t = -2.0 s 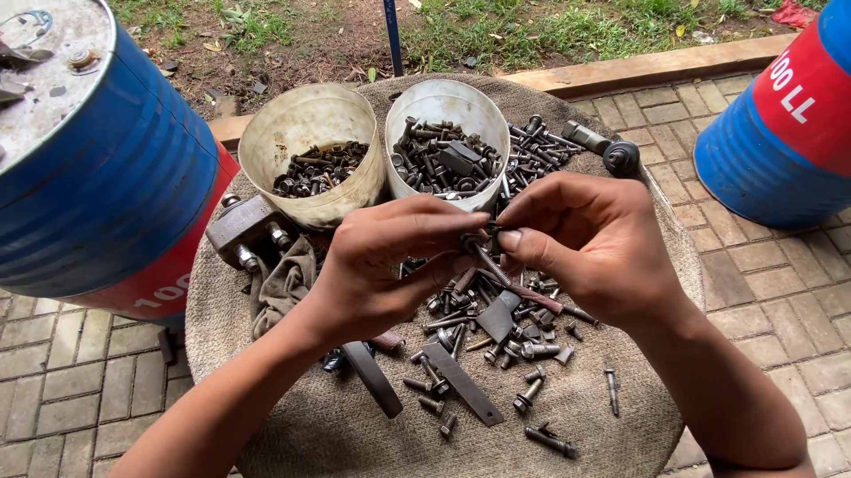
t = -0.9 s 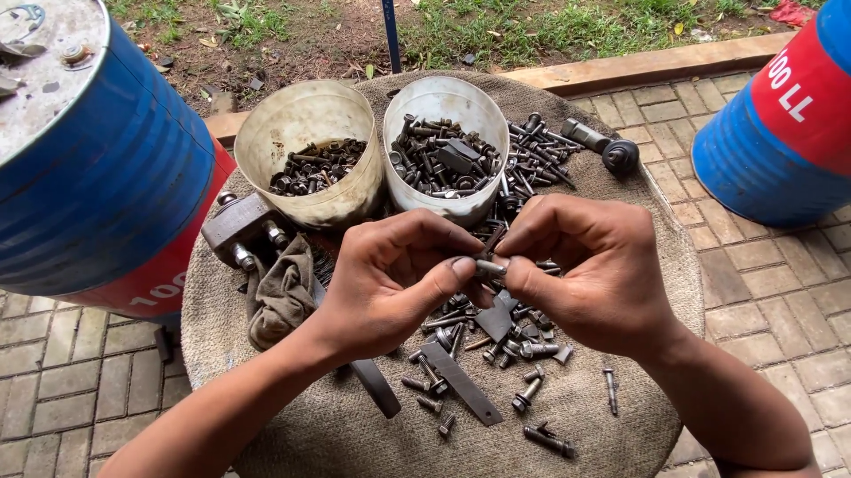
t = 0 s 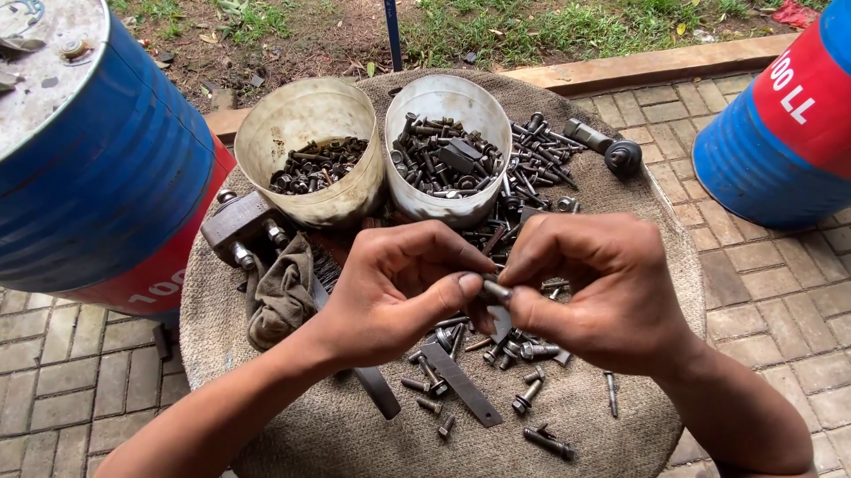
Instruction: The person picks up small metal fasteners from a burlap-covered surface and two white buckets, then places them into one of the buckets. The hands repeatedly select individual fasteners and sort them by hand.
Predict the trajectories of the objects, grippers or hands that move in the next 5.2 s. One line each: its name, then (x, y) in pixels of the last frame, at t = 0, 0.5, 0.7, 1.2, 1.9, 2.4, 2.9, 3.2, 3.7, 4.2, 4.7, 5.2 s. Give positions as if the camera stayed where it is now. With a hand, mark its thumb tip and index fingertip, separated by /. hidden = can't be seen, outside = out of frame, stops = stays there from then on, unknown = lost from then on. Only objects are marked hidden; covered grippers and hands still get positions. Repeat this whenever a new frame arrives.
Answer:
steel bolt with washer: (493, 288) (493, 285) (495, 291) (492, 279) (482, 251) (473, 204) (475, 224) (472, 217) (467, 255) (485, 276) (488, 272) (486, 279)
left hand: (482, 285)/(490, 274) (480, 282)/(489, 274) (483, 288)/(492, 278) (481, 280)/(490, 267) (471, 250)/(477, 237) (451, 210)/(461, 197) (453, 223)/(464, 206) (459, 242)/(449, 189) (463, 269)/(472, 251) (482, 288)/(483, 270) (479, 281)/(477, 263) (476, 288)/(473, 284)
right hand: (500, 293)/(508, 290) (500, 293)/(514, 287) (496, 294)/(513, 291) (502, 280)/(520, 276) (486, 248)/(506, 260) (510, 221)/(486, 214) (488, 232)/(492, 220) (492, 246)/(494, 228) (501, 263)/(490, 252) (503, 289)/(509, 272) (511, 277)/(513, 258) (507, 280)/(510, 270)

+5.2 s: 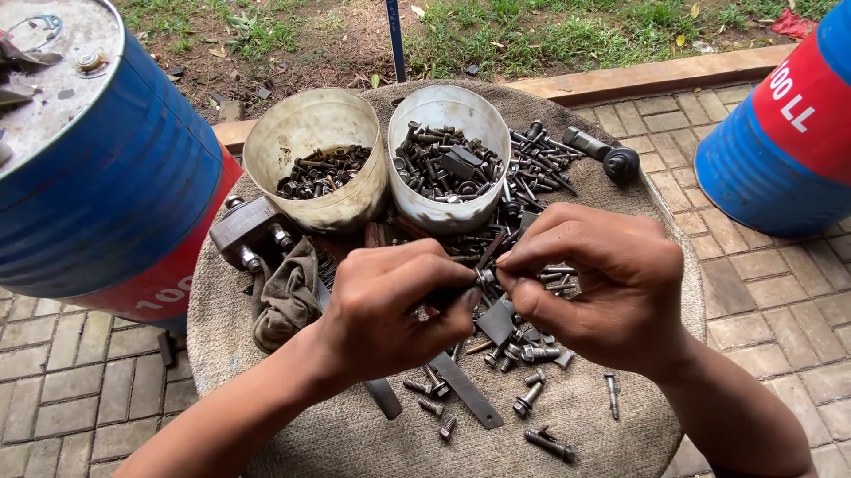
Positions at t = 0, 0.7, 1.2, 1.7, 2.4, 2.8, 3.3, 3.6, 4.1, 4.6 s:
steel bolt with washer: (483, 276) (480, 279) (482, 281) (480, 296) (482, 292) (482, 292) (478, 279) (481, 269) (489, 276) (491, 273)
left hand: (473, 286)/(471, 282) (472, 291)/(470, 287) (477, 293)/(471, 291) (476, 306)/(469, 303) (474, 306)/(468, 301) (472, 306)/(470, 301) (471, 286)/(461, 283) (472, 277)/(474, 262) (478, 286)/(479, 269) (482, 285)/(481, 268)
right hand: (503, 277)/(505, 267) (501, 271)/(498, 269) (501, 276)/(501, 271) (506, 269)/(505, 254) (496, 288)/(506, 289) (496, 289)/(506, 290) (508, 291)/(500, 295) (507, 278)/(509, 270) (514, 266)/(516, 267) (519, 259)/(515, 260)

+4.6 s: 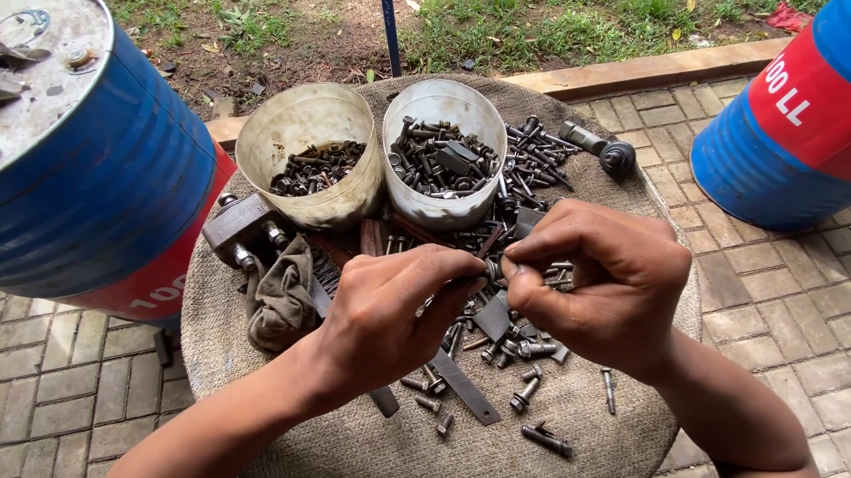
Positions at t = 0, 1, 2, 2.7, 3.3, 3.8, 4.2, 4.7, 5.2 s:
steel bolt with washer: (488, 270) (478, 260) (480, 285) (482, 286) (484, 288) (463, 263) (459, 255) (462, 247) (463, 255)
left hand: (479, 282)/(478, 265) (472, 266)/(470, 262) (475, 291)/(469, 285) (481, 306)/(471, 294) (485, 306)/(475, 299) (468, 270)/(460, 264) (460, 261)/(457, 257) (454, 259)/(452, 252) (451, 262)/(457, 261)
right hand: (517, 255)/(512, 256) (484, 270)/(486, 252) (500, 284)/(496, 281) (505, 281)/(500, 279) (508, 278)/(503, 284) (494, 223)/(491, 211) (478, 227)/(476, 218) (471, 259)/(471, 233) (469, 264)/(468, 247)

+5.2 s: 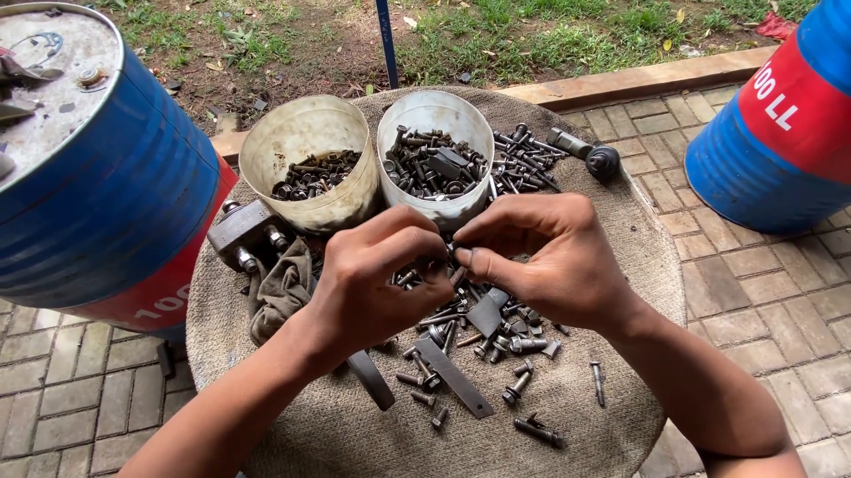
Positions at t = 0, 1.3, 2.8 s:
left hand: (439, 258)/(444, 255) (449, 270)/(449, 268) (447, 269)/(446, 274)
right hand: (456, 259)/(455, 243) (470, 258)/(473, 256) (474, 263)/(477, 260)

